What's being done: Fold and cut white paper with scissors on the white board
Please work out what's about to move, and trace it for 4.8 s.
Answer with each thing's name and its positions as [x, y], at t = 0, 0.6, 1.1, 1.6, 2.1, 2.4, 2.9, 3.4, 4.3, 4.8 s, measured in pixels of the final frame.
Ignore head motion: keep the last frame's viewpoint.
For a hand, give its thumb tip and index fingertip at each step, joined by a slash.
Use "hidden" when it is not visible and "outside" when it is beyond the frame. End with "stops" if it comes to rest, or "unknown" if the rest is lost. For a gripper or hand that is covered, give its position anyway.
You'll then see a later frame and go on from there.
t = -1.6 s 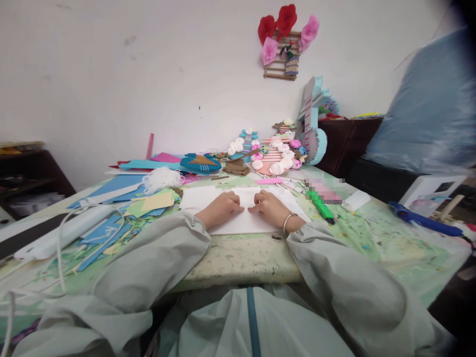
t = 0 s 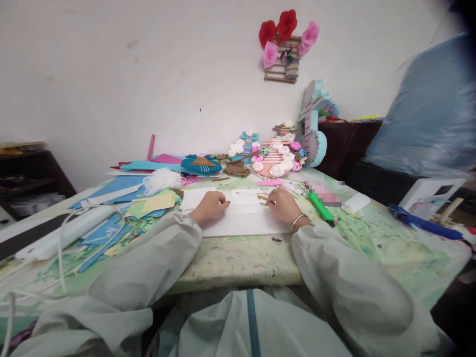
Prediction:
white paper sheet: [246, 203] [243, 207] [244, 203] [246, 197] [253, 174] [247, 193] [247, 197] [248, 198] hidden hidden
white paper sheet: hidden hidden hidden hidden hidden hidden [214, 198] [217, 199] [246, 207] [251, 197]
left hand: [227, 203]/[225, 209] [227, 220]/[231, 204] [231, 205]/[228, 203] [236, 201]/[235, 193] [241, 177]/[242, 171] [237, 188]/[238, 182] [207, 201]/[209, 196] [206, 201]/[206, 204] [245, 219]/[249, 205] [238, 193]/[237, 195]
right hand: [271, 202]/[267, 207] [258, 212]/[259, 205] [260, 210]/[257, 208] [259, 200]/[262, 200] [270, 181]/[268, 179] [265, 194]/[262, 192] [265, 195]/[262, 195] [266, 194]/[264, 194] [259, 204]/[260, 203] [265, 193]/[266, 196]

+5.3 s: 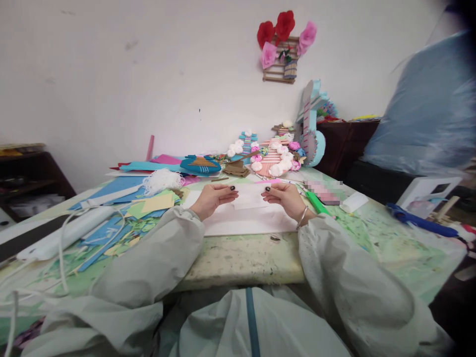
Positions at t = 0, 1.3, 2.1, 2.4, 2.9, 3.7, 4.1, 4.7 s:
left hand: [235, 188]/[235, 189] [237, 190]/[230, 191] [238, 193]/[235, 183] [238, 192]/[235, 182] [237, 192]/[235, 182] [242, 194]/[236, 174] [243, 191]/[236, 173] [247, 195]/[243, 178]
right hand: [266, 189]/[268, 191] [265, 192]/[274, 192] [264, 191]/[267, 190] [265, 192]/[271, 192] [265, 192]/[271, 190] [263, 194]/[267, 186] [259, 194]/[258, 196] [253, 199]/[251, 194]

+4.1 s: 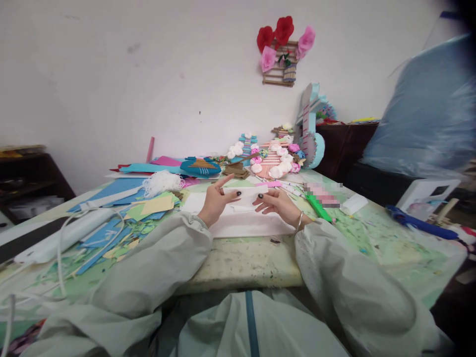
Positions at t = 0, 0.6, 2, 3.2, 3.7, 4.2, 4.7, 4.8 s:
white paper sheet: [249, 196] [250, 198] [250, 196] [248, 191] [251, 192] [248, 200] [247, 207] [247, 209]
left hand: [243, 194]/[236, 175] [247, 197]/[243, 180] [247, 194]/[241, 183] [237, 187]/[225, 185] [235, 188]/[236, 182] [235, 183]/[233, 183] [242, 186]/[238, 186] [243, 189]/[240, 186]
right hand: [259, 196]/[258, 198] [253, 202]/[251, 197] [258, 196]/[254, 199] [266, 191]/[266, 194] [269, 190]/[271, 194] [270, 186]/[272, 189] [257, 192]/[257, 193] [256, 193]/[256, 194]

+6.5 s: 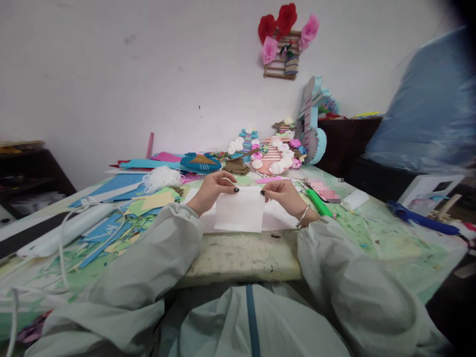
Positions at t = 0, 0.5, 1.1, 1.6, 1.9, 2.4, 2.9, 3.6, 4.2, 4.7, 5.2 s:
white paper sheet: [240, 209] [236, 200] [215, 165] [251, 167] [251, 192] stops
gold-handled scissors: [268, 196] [268, 196] [268, 196] [268, 196] [268, 196] [268, 196] [269, 199] [270, 191] [271, 183] [262, 193] [260, 194]
left hand: [238, 191]/[235, 182] [226, 182]/[222, 179] [211, 172]/[211, 169] [243, 185]/[243, 178] [241, 195]/[243, 194] [236, 199]/[238, 197] [238, 199]/[239, 197] [240, 203]/[245, 202] [246, 205]/[253, 200] [246, 206]/[245, 201] [235, 200]/[234, 201]
right hand: [262, 193]/[262, 196] [268, 183]/[267, 187] [270, 201]/[264, 198] [262, 198]/[264, 201] [262, 198]/[264, 200] [269, 197]/[267, 195] [274, 197]/[274, 195] unknown

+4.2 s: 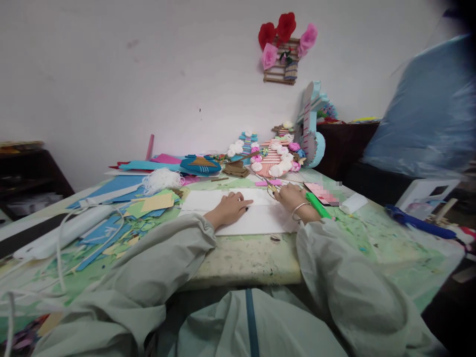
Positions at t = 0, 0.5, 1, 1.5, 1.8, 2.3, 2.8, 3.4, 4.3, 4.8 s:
white paper sheet: [214, 201] [214, 201] [214, 201] [214, 201] [219, 197] [247, 198] [253, 186] [248, 193] stops
gold-handled scissors: [271, 186] [261, 196] [259, 197] [260, 197] [259, 196] [261, 198] [265, 202] stops
left hand: [245, 208]/[252, 203] [246, 208]/[245, 203] [234, 202]/[234, 204] [208, 211]/[212, 206] [219, 197]/[220, 197] [234, 195]/[242, 188] [244, 211]/[237, 177] [240, 189]/[241, 192] [236, 187]/[229, 190] [235, 187]/[226, 190]
right hand: [275, 194]/[280, 195] [265, 198]/[270, 199] [264, 200]/[271, 200] [266, 194]/[270, 198] [258, 199]/[256, 194] [260, 202]/[251, 193] [263, 198]/[261, 181] [259, 194]/[256, 184] [263, 190]/[268, 192] [264, 191]/[273, 194]

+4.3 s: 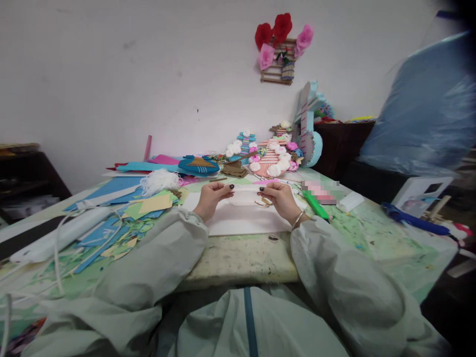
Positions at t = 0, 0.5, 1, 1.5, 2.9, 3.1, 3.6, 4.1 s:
left hand: [234, 186]/[227, 190] [233, 187]/[224, 190] [233, 187]/[225, 182] [233, 188]/[229, 181] [239, 193]/[235, 178] [238, 192]/[237, 181] [241, 197]/[240, 188] [239, 193]/[235, 191]
right hand: [261, 190]/[266, 191] [262, 191]/[270, 193] [262, 190]/[271, 193] [262, 190]/[268, 186] [255, 195]/[254, 189] stops

